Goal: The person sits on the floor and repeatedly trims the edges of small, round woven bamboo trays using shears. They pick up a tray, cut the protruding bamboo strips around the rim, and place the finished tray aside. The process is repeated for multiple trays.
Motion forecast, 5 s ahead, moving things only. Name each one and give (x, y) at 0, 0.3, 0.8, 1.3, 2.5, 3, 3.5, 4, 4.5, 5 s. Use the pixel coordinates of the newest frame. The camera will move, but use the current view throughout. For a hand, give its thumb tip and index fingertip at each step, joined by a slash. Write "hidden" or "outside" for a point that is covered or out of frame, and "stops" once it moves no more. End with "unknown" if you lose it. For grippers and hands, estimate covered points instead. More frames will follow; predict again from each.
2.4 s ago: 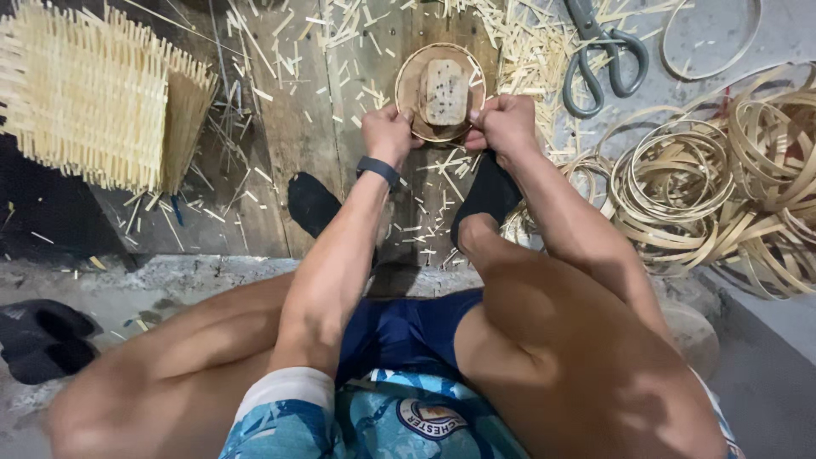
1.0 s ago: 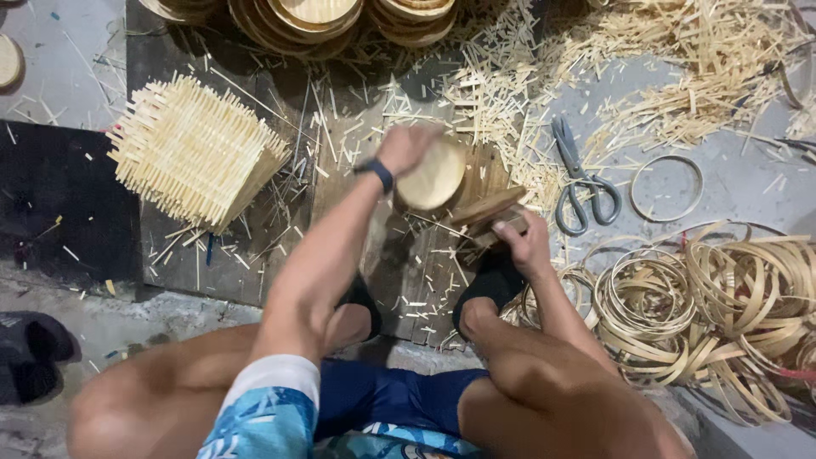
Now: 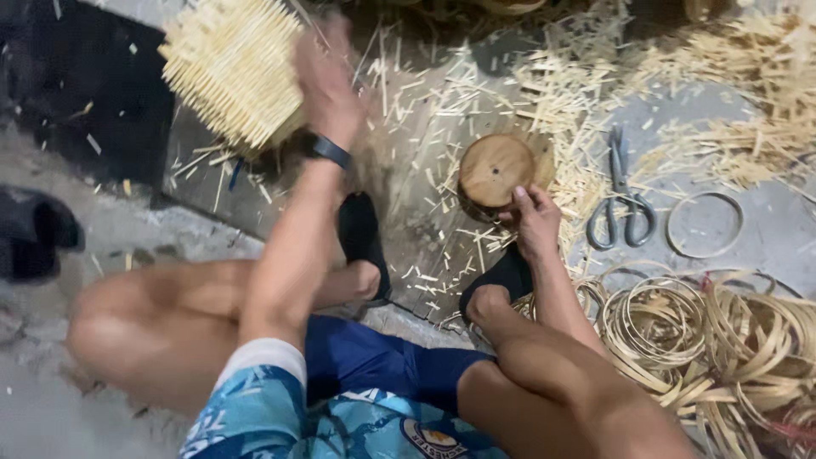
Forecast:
woven bamboo tray mat: (232, 64) (250, 63) (250, 73) (266, 87) (516, 168) stops
thin bamboo ring: (705, 224) (705, 224) (705, 224) (705, 224) (705, 224) (684, 208) (579, 206) (526, 189) (539, 171) (514, 209)
left hand: (375, 89)/(334, 23) (284, 99)/(261, 76) (287, 120)/(260, 101) (328, 82)/(331, 76) (447, 151)/(429, 124) (475, 141)/(467, 121) (534, 143)/(536, 166) (501, 126)/(481, 151) (480, 122)/(495, 149) (504, 156)/(485, 170)
right hand: (518, 189)/(513, 192) (524, 195)/(515, 204) (527, 198)/(519, 206) (554, 193)/(534, 193) (619, 188)/(630, 185) (657, 213)/(655, 210) (688, 185)/(650, 192) (594, 147)/(592, 180) (626, 154)/(599, 183) (566, 159)/(575, 189)

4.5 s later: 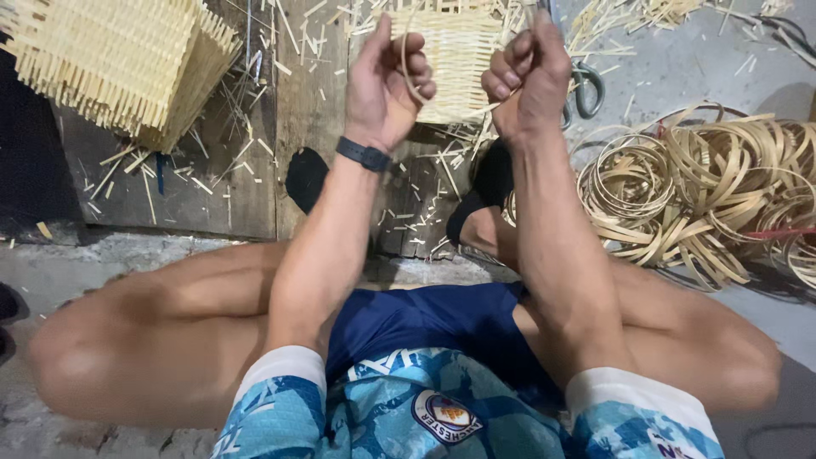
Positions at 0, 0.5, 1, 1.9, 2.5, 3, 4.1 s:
woven bamboo tray mat: (449, 66) (449, 66) (449, 66) (449, 66) (449, 66) (439, 83) (459, 84)
thin bamboo ring: (465, 61) (452, 112) (449, 90) (434, 77) (433, 87) (436, 88) (450, 90)
left hand: (389, 21)/(414, 51) (426, 58)/(411, 80) (398, 35)/(400, 64) (388, 70)/(384, 66) (394, 73)/(387, 67) (394, 82)/(388, 75) (438, 44)/(425, 53)
right hand: (547, 15)/(528, 58) (489, 38)/(506, 71) (512, 46)/(490, 77) (478, 75)/(482, 67) (474, 78)/(479, 73) (474, 81)/(481, 76) (432, 128)/(429, 139)

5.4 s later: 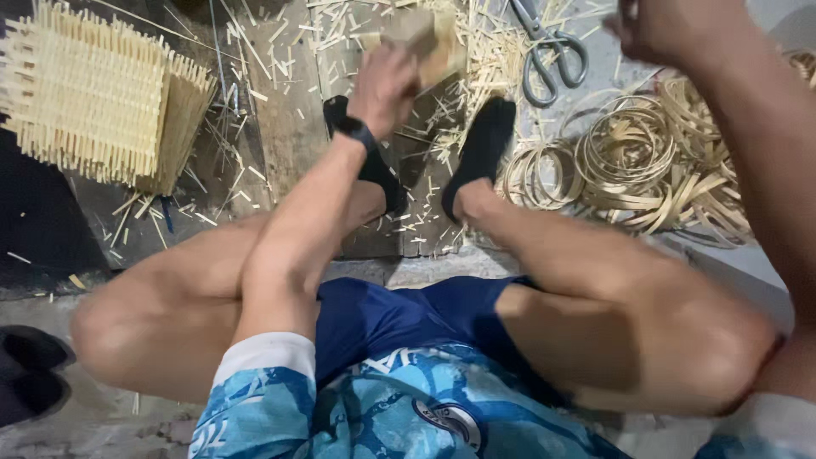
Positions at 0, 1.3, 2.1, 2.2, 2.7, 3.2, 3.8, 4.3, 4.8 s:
round wooden mold with block handle: (411, 38) (407, 77) (415, 80) (414, 80) (419, 93) (411, 86) (406, 85) (400, 86) (399, 87)
large metal shears: (542, 43) (457, 110) (475, 75) (472, 74) (476, 81) (466, 77) (481, 79) (476, 75) (472, 75)
woven bamboo tray mat: (431, 54) (402, 53) (408, 55) (408, 56) (414, 70) (404, 67) (403, 71) stops
left hand: (404, 81)/(411, 77) (421, 107)/(401, 69) (431, 107)/(401, 60) (429, 106)/(402, 59) (415, 124)/(416, 68) (414, 110)/(403, 69) (417, 116)/(413, 71) (421, 114)/(401, 71) (419, 116)/(410, 80)
right hand: (607, 35)/(623, 31) (449, 132)/(458, 146) (487, 104)/(507, 85) (494, 99)/(510, 85) (495, 100)/(516, 91) (488, 105)/(510, 89) (503, 96)/(514, 84) (499, 98)/(508, 84) (493, 104)/(511, 86)

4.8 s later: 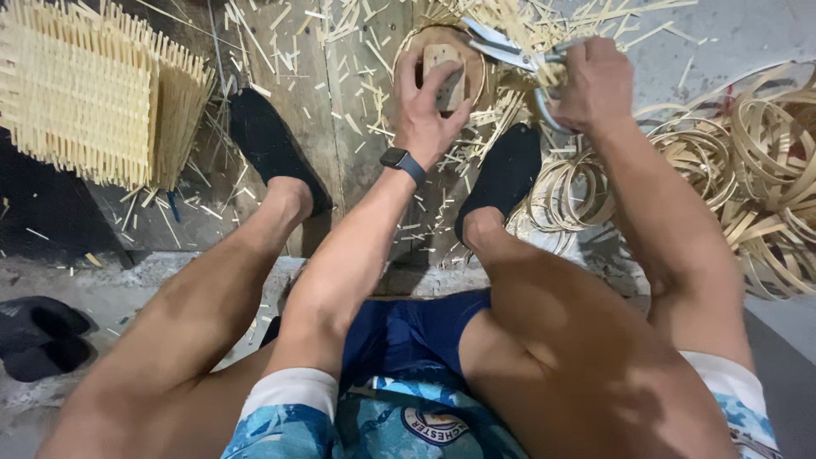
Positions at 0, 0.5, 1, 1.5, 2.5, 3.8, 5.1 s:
round wooden mold with block handle: (441, 73) (451, 78) (450, 82) (458, 114) (460, 96) (471, 59) (400, 70)
large metal shears: (529, 60) (519, 60) (606, 49) (611, 39) stops
woven bamboo tray mat: (440, 69) (446, 74) (449, 73) (465, 73) (449, 63) hidden hidden
woven bamboo tray mat: (74, 97) (74, 97) (74, 97) (74, 97) (74, 97) (74, 97) outside
left hand: (462, 106)/(455, 66) (453, 110)/(450, 51) (435, 47)/(422, 29) (451, 66)/(451, 53) (435, 86)/(431, 66) (442, 22)/(440, 34) (318, 70)/(304, 37)
right hand: (550, 88)/(576, 67) (545, 81)/(569, 63) (594, 79)/(632, 41) (491, 83)/(497, 84) (471, 106)/(484, 83) (516, 72)/(496, 53) (516, 61)/(494, 71)

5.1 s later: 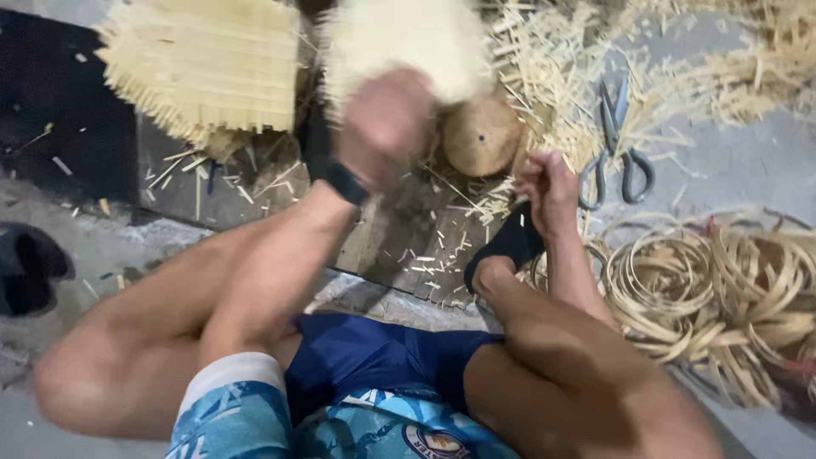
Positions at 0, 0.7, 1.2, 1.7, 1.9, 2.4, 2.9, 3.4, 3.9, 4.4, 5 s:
woven bamboo tray mat: (402, 51) (491, 143) (510, 151) stops
thin bamboo ring: hidden hidden hidden (672, 273) (683, 247) (575, 206) (535, 240) (546, 222) (517, 204) (532, 180) (504, 143)
left hand: (413, 116)/(414, 88) (448, 136)/(443, 126) (421, 117)/(394, 96) (410, 101)/(388, 76) (443, 104)/(426, 76) (557, 148)/(567, 145) (550, 135)/(529, 193) (528, 134)/(531, 177) (514, 146)/(500, 165) (500, 123)/(501, 136) (466, 129)/(462, 125)
right hand: (553, 157)/(532, 160) (520, 161)/(530, 156) (603, 196)/(622, 194) (633, 281)/(640, 282) (639, 265)/(652, 265) (583, 244)/(615, 227) (542, 204)/(556, 193) (554, 179)/(567, 171) (578, 175)/(566, 208) (581, 192)/(578, 189) (543, 148)/(548, 143)

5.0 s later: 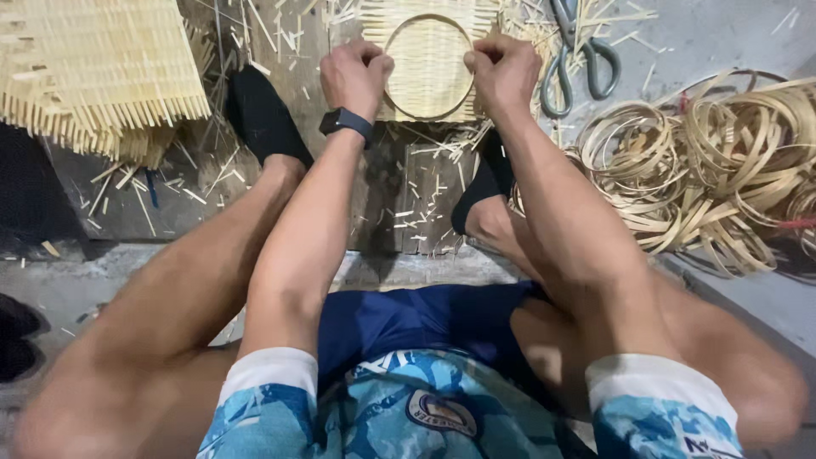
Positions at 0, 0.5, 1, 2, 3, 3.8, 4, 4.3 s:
round wooden mold with block handle: hidden hidden hidden hidden hidden hidden outside (443, 68)
large metal shears: (573, 45) (573, 45) (573, 45) (573, 45) (573, 45) (573, 45) (573, 45) (584, 74)
woven bamboo tray mat: (428, 57) (428, 57) (430, 71) (454, 69) (440, 71) (454, 67) (478, 6) (473, 62)
thin bamboo ring: (428, 66) (424, 73) (427, 75) (444, 78) (432, 83) (445, 67) hidden hidden
left hand: (383, 61)/(378, 58) (383, 57)/(376, 59) (385, 63)/(374, 59) (440, 19)/(434, 22) (407, 41)/(395, 44) (424, 53)/(409, 39) (444, 33)/(429, 10) (424, 110)/(433, 102)
right hand: (471, 60)/(475, 53) (468, 60)/(475, 53) (470, 67)/(474, 64) (442, 112)/(439, 134) (418, 25)/(435, 30) unknown

